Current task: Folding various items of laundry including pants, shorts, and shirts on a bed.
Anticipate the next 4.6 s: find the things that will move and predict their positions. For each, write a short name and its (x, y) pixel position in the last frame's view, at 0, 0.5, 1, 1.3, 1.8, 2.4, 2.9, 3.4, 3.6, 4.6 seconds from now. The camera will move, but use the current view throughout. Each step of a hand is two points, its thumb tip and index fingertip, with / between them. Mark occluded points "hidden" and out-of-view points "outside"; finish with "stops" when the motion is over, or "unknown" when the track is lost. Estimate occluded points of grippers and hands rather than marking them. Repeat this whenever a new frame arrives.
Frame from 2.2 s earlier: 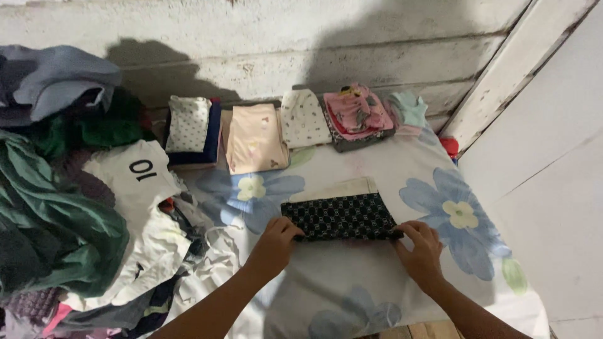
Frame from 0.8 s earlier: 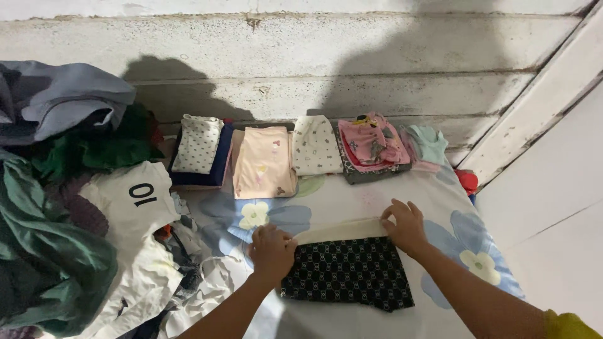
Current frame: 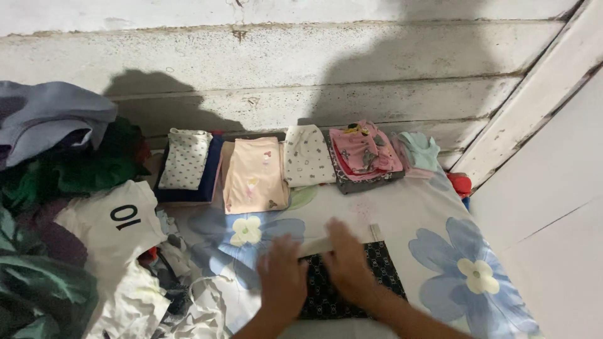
black patterned shorts with cream band: (347, 274) (339, 278) (341, 274) (342, 274) (345, 273) (346, 277) (359, 273) (369, 270) (368, 272) (374, 270)
left hand: (303, 264)/(292, 245) (301, 272)/(281, 245) (301, 279)/(265, 287) (299, 285)/(281, 283) (302, 264)/(305, 259) (310, 270)/(295, 254) (324, 247)/(312, 248) (333, 241)/(335, 238) (311, 239)/(316, 232) (329, 242)/(329, 235)
right hand: (324, 254)/(332, 225) (364, 270)/(368, 241) (315, 292)/(323, 265) (317, 292)/(320, 266) (313, 297)/(319, 266) (344, 255)/(326, 229) (339, 260)/(332, 249) (385, 244)/(374, 251) (378, 251)/(378, 248) (344, 287)/(349, 256)

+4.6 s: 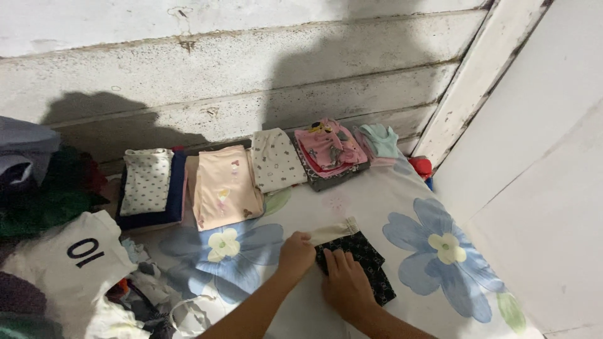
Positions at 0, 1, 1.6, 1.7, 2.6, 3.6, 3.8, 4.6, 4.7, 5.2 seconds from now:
black patterned shorts with cream band: (353, 262) (305, 196) (352, 140) (364, 150) (324, 125) (319, 130) (321, 133) (326, 140) stops
left hand: (307, 243)/(306, 236) (298, 205)/(309, 193) (267, 162)/(329, 161) (279, 146)/(347, 160) (312, 127)/(312, 135) (330, 150)/(309, 134) (330, 155)/(308, 139) (323, 271)/(309, 251) (320, 275)/(298, 246) (173, 294)/(132, 269)
right hand: (328, 284)/(328, 252) (336, 208)/(325, 228) (378, 113)/(365, 116) (365, 113)/(356, 125) (337, 133)/(338, 128) (326, 142)/(332, 122) (331, 144)/(340, 122) (329, 262)/(325, 240) (319, 258)/(314, 236) (188, 294)/(172, 268)

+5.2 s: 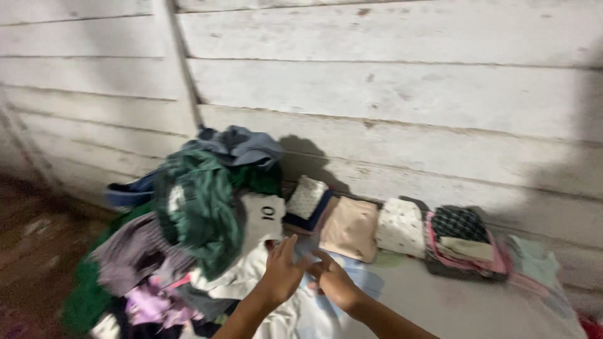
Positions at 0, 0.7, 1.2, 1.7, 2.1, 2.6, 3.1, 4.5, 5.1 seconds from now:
white shorts with number 10: (253, 250) (289, 239) (327, 225) (338, 240) (416, 263) (432, 261) (468, 296) (406, 312) (403, 328)
left hand: (307, 260)/(294, 237) (224, 279)/(236, 243) (240, 211)/(248, 213) (325, 200)/(329, 201) (384, 201)/(385, 209) (409, 223)/(394, 226) (425, 295)/(424, 290) (376, 313)/(368, 317) (368, 325)/(355, 328)
right hand: (312, 269)/(309, 252) (268, 241)/(264, 245) (303, 181)/(289, 187) (299, 242)/(341, 203) (438, 233)/(435, 232) (479, 238)/(487, 231) (491, 245)/(491, 241) outside outside

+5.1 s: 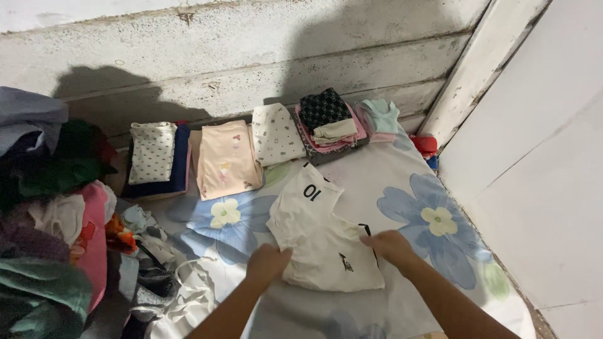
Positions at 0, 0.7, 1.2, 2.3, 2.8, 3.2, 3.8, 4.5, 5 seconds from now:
white shorts with number 10: (318, 232) (320, 230) (318, 228) (318, 228) (321, 232) (320, 227) (322, 232) (317, 225) (313, 219)
left hand: (290, 251)/(279, 259) (307, 262)/(303, 246) (302, 269)/(298, 242) (309, 241)/(321, 225) (317, 205)/(322, 200) (274, 220)/(276, 207) (265, 213)/(258, 215) (264, 211)/(259, 215) (291, 211)/(291, 199)
right hand: (362, 242)/(372, 257) (322, 262)/(322, 242) (331, 264)/(337, 238) (332, 259)/(335, 236) (335, 253)/(339, 228) (346, 236)/(349, 213) (335, 192)/(347, 189) (305, 163)/(314, 163) (318, 160)/(316, 158)

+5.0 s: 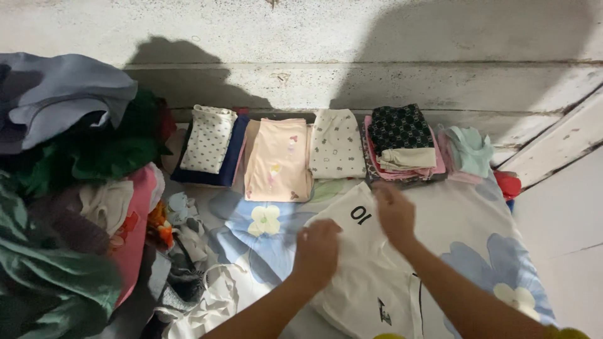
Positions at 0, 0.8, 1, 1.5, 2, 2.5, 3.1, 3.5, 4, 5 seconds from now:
left hand: (335, 246)/(337, 231) (343, 248)/(333, 222) (331, 247)/(328, 216) (352, 201)/(374, 180) (362, 196)/(394, 198) (360, 191)/(357, 173) (319, 207)/(304, 193) (306, 224)/(293, 230) (295, 225)/(287, 228) (322, 270)/(319, 242)
right hand: (377, 193)/(374, 189) (391, 232)/(393, 224) (396, 232)/(402, 226) (388, 210)/(391, 211) (392, 209)/(392, 210) (393, 212)/(395, 213) (378, 209)/(378, 193) (355, 219)/(355, 195) (357, 218)/(355, 194) (381, 238)/(378, 215)

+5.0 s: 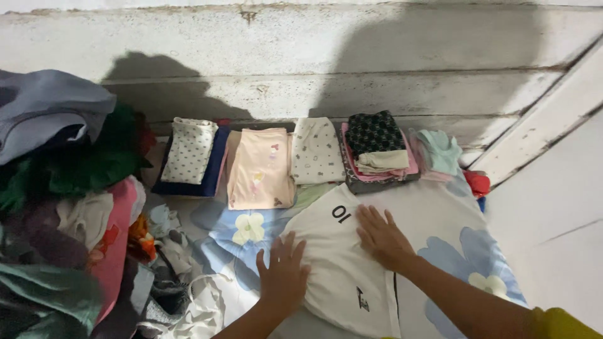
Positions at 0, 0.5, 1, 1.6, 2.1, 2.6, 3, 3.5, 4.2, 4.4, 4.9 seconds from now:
white shorts with number 10: (339, 262) (339, 262) (337, 266) (334, 256) (338, 226) (331, 220) stops
left hand: (305, 269)/(301, 242) (302, 314)/(307, 306) (304, 320)/(304, 313) (306, 293)/(306, 285) (296, 218)/(289, 224) (299, 217)/(290, 221) (309, 224)/(306, 216) (305, 245)/(298, 219) (301, 245)/(292, 221) (302, 245)/(292, 221) (292, 225)/(273, 215)
right hand: (361, 235)/(357, 214) outside/(347, 305) (325, 325)/(331, 288) (383, 326)/(384, 314) (355, 192)/(359, 190) (344, 185)/(351, 183) (330, 199)/(329, 184) (322, 232)/(320, 208) (316, 225)/(314, 199) (318, 222)/(312, 198) (341, 194)/(324, 178)

